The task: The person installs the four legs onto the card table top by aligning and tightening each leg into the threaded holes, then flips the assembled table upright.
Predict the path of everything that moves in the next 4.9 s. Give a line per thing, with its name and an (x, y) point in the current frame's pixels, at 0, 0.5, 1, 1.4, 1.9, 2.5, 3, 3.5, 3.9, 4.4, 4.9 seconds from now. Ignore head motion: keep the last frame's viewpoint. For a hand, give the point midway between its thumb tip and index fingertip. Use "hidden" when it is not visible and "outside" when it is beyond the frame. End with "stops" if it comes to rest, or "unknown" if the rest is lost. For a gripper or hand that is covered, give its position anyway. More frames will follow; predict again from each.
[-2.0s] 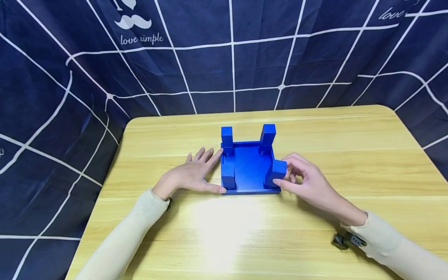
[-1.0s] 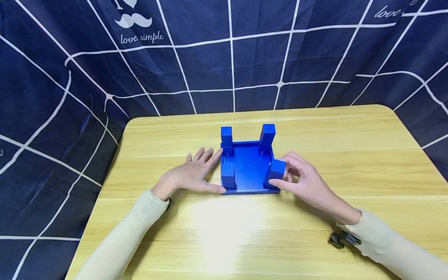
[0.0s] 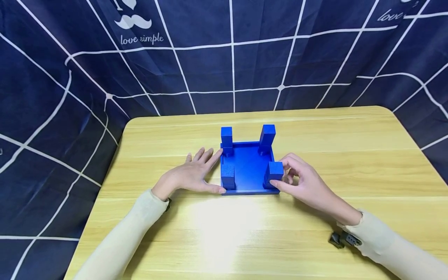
right hand: (282, 179) (278, 178) (282, 182) (278, 177) (285, 183) (278, 179) (284, 184) (285, 185) (289, 187) (291, 176) (287, 163)

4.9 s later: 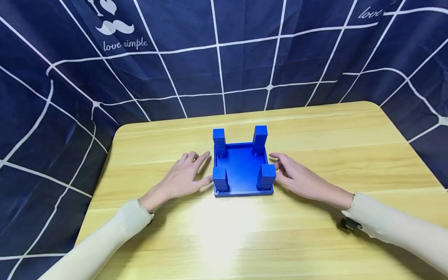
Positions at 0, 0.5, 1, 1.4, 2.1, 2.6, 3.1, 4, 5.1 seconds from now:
blue table leg: (266, 177) (266, 177) (266, 177) (271, 180) (276, 185) (277, 182) (278, 194) (275, 201) (271, 186)
blue table top with attached legs: (242, 169) (242, 169) (244, 169) (245, 165) (247, 164) (246, 161) (247, 161) (247, 153) (252, 157)
left hand: (218, 165) (224, 162) (226, 162) (225, 158) (225, 156) (227, 164) (224, 164) (221, 159) (220, 160)
right hand: (278, 163) (270, 162) (270, 161) (274, 155) (276, 156) (274, 162) (282, 166) (283, 158) (290, 156)

